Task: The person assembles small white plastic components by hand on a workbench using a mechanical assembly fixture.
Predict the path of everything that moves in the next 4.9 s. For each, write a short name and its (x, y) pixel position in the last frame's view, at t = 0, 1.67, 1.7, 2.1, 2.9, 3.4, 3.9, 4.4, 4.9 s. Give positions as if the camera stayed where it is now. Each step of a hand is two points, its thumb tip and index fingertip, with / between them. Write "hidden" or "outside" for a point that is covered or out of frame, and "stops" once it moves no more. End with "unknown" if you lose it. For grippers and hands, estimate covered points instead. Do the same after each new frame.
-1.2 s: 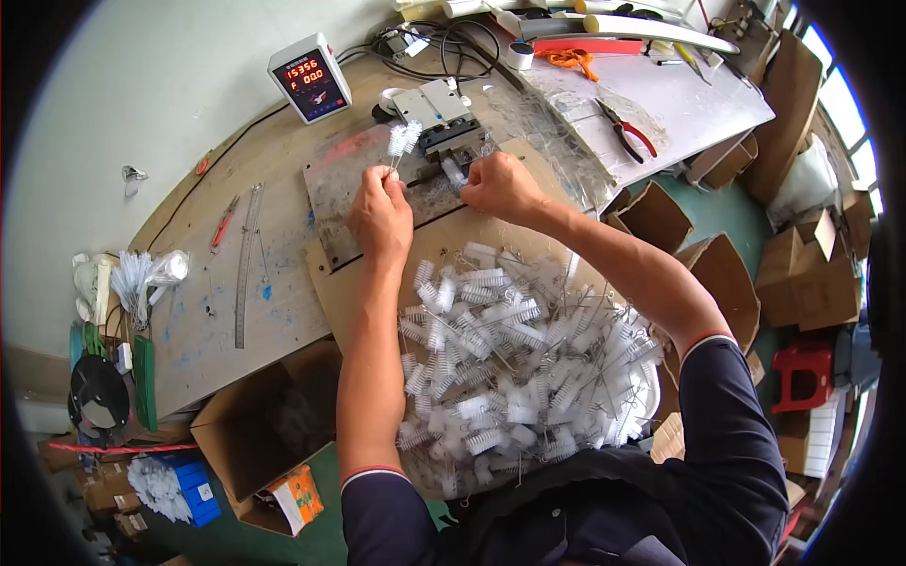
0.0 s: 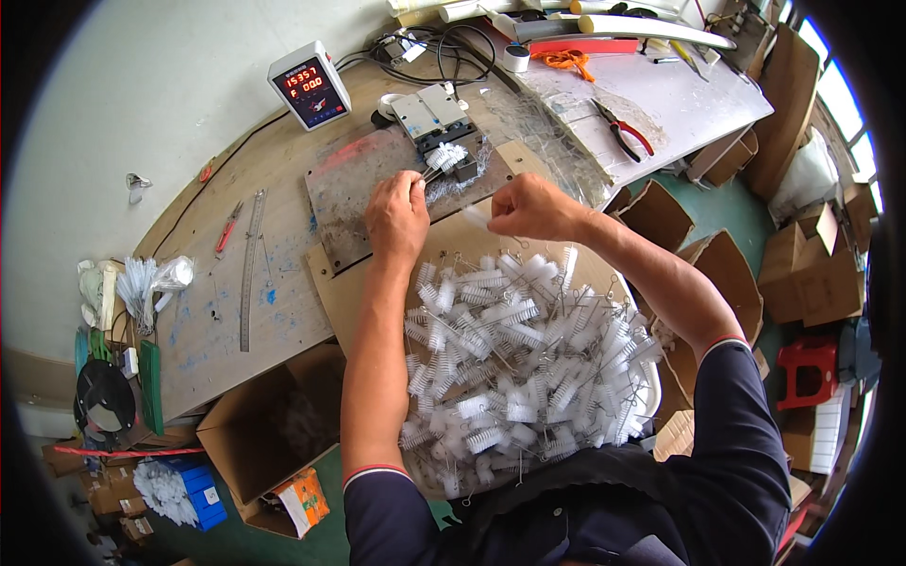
bunch of small white wire-stem brushes: (444, 158) (434, 153) (434, 152) (439, 157) (448, 160) (415, 154) (405, 150) (434, 154) (445, 162)
small white wire-stem brush: hidden hidden hidden hidden (487, 204) (458, 184) (450, 171) hidden hidden
left hand: (421, 181)/(416, 180) (416, 179)/(410, 180) (417, 179)/(410, 180) (418, 179)/(412, 180) (429, 189)/(424, 186) (400, 181)/(397, 180) (398, 181)/(391, 180) (417, 176)/(409, 176) (425, 181)/(419, 178)
right hand: (499, 226)/(506, 229) (465, 222)/(483, 221) (470, 236)/(488, 232) (474, 276)/(478, 266) (514, 217)/(519, 213) (475, 197)/(479, 198) (462, 186)/(469, 188) (491, 219)/(507, 217) (493, 215)/(502, 213)

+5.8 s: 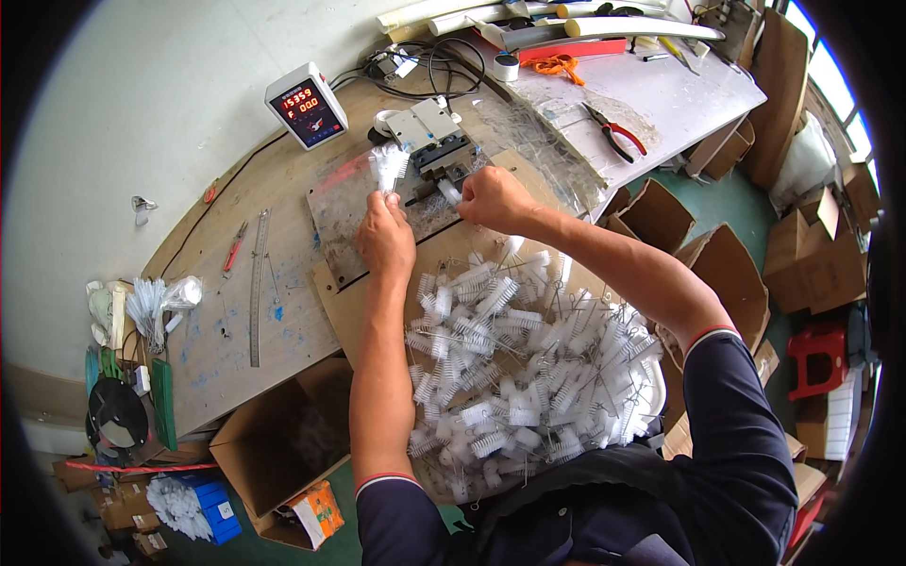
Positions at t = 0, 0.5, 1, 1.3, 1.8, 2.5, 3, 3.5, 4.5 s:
bunch of small white wire-stem brushes: (388, 166) (391, 165) (420, 164) (427, 164) (442, 178) (379, 172) (386, 173) (418, 170) (439, 175)
small white wire-stem brush: hidden hidden hidden (501, 235) (479, 216) (448, 190) (445, 184) (439, 177) hidden
left hand: (392, 196)/(391, 201) (392, 195)/(388, 198) (406, 193)/(404, 190) (411, 195)/(408, 189) (418, 200)/(417, 199) (381, 202)/(380, 213) (384, 204)/(381, 211) (405, 196)/(402, 196) (420, 201)/(416, 205)
right hand: (467, 207)/(470, 207) (458, 200)/(468, 204) (471, 246)/(484, 240) (476, 221)/(481, 223) (512, 215)/(517, 214) (469, 209)/(477, 210) (460, 206)/(469, 208) (456, 211)/(472, 213) (472, 219)/(479, 227)

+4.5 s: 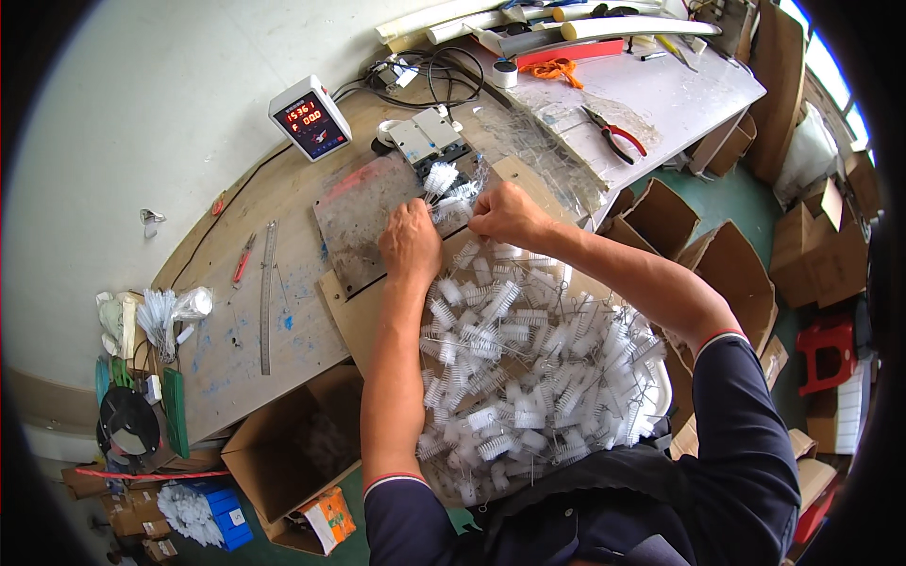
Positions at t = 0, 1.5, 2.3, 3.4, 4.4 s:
bunch of small white wire-stem brushes: (443, 183) (430, 175) (450, 184) (380, 181) (378, 181)
small white wire-stem brush: hidden hidden (468, 248) (487, 211) (453, 193)
left hand: (425, 209)/(421, 213) (416, 200)/(412, 204) (428, 202)/(423, 202) (393, 206)/(408, 216) (393, 202)/(399, 206)
right hand: (477, 225)/(484, 233) (473, 264)/(461, 260) (497, 245)/(498, 240) (513, 214)/(512, 214) (463, 205)/(476, 207)

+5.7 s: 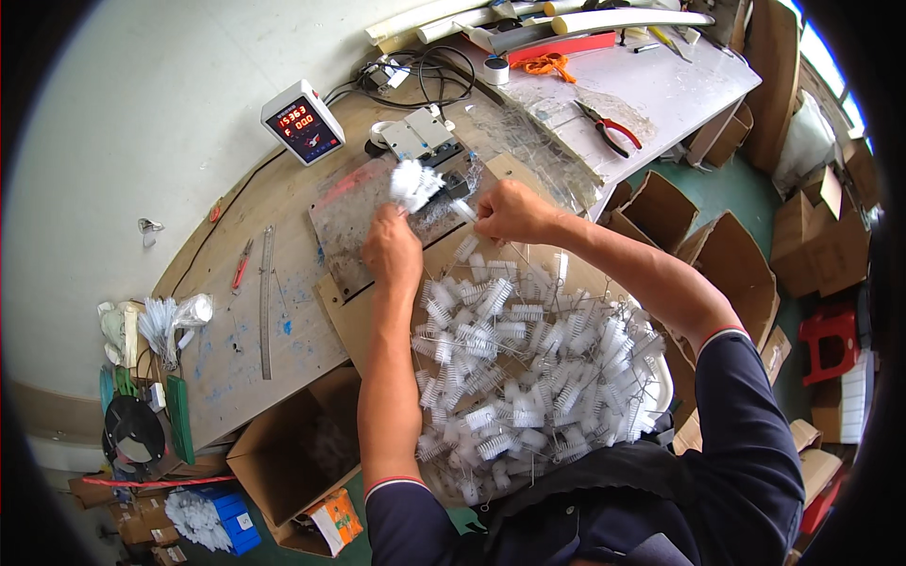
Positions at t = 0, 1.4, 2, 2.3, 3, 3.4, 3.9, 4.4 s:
bunch of small white wire-stem brushes: (413, 185) (422, 180) (441, 185) (440, 186) (395, 182) (422, 182) (425, 180) (439, 189)
small white wire-stem brush: hidden hidden (456, 212) (459, 213) (444, 191) hidden hidden hidden
left hand: (400, 215)/(396, 214) (407, 211)/(399, 199) (420, 207)/(415, 204) (419, 214)/(415, 210) (390, 212)/(385, 217) (410, 210)/(402, 207) (409, 206)/(401, 203) (420, 208)/(414, 205)
right hand: (485, 226)/(491, 228) (476, 247)/(472, 244) (475, 231)/(470, 225) (478, 223)/(478, 218) (459, 201)/(464, 198) (455, 211)/(470, 206) (474, 256)/(486, 245) (491, 216)/(487, 206)

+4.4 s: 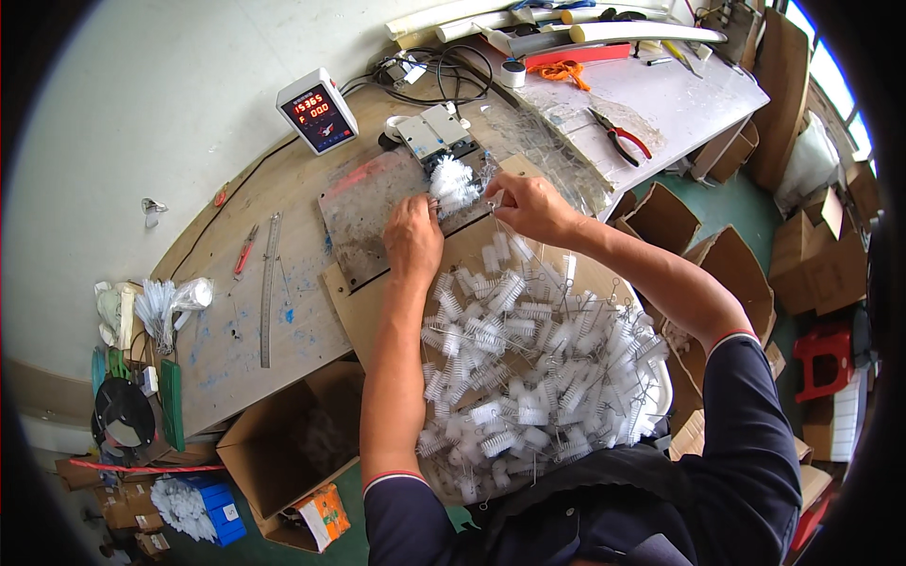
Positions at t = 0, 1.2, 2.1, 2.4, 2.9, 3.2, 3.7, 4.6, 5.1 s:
bunch of small white wire-stem brushes: (452, 185) (402, 181) (431, 174) (437, 176) (453, 185) (427, 184) (401, 183) (428, 176) (451, 180)
small white wire-stem brush: hidden (455, 191) (447, 205) (452, 212) hidden hidden hidden hidden hidden
small white wire-stem brush: hidden (511, 250) (511, 250) (505, 248) (488, 217) (471, 211) (456, 189) (448, 208) hidden
small white wire-stem brush: hidden (475, 241) (475, 241) (475, 241) (475, 241) (475, 241) (475, 241) (478, 215) (479, 203)
left hand: (431, 204)/(425, 200) (397, 210)/(392, 210) (422, 203)/(415, 202) (423, 201)/(416, 199) (431, 206)/(425, 205) (414, 210)/(407, 213) (396, 206)/(390, 214) (417, 204)/(414, 202) (429, 209)/(424, 204)
right hand: (502, 216)/(498, 205) (468, 204)/(476, 207) (480, 211)/(482, 213) (516, 238)/(508, 241) (512, 224)/(519, 219) (494, 223)/(496, 222) (471, 201)/(476, 204) (460, 252)/(469, 244) (489, 226)/(498, 222)

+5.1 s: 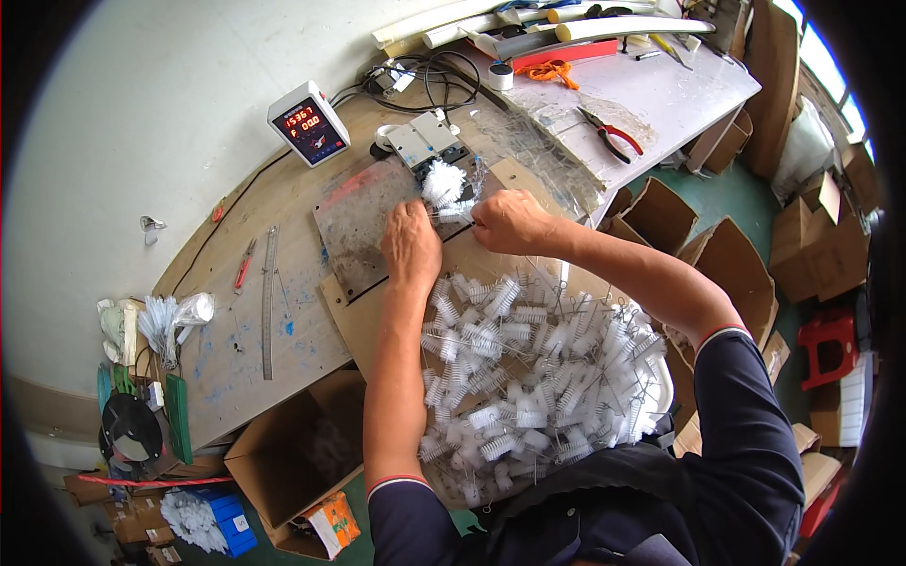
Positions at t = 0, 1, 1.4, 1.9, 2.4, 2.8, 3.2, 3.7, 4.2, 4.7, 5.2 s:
bunch of small white wire-stem brushes: (443, 187) (385, 189) (402, 186) (430, 183) (432, 194) (402, 200) (394, 238) (456, 285) (500, 335) (508, 332) (502, 325)
small white wire-stem brush: (464, 211) (438, 201) (444, 200) (451, 200) hidden hidden hidden hidden hidden hidden hidden
left hand: (423, 217)/(418, 212) (381, 222)/(380, 222) (396, 215)/(390, 212) (415, 213)/(408, 207) (416, 219)/(410, 211) (389, 222)/(385, 224) (413, 266)/(424, 279) (465, 315)/(476, 331) (476, 363)/(487, 336) (487, 370)/(496, 349) (490, 365)/(483, 357)
right hand: (483, 231)/(491, 227) (464, 220)/(472, 220) (455, 211)/(467, 215) (460, 213)/(471, 216) (489, 215)/(484, 199) (490, 206)/(484, 195) (477, 229)/(465, 212) (498, 282)/(497, 271) (559, 314)/(549, 315) (566, 352)/(551, 321) (591, 378)/(557, 292)

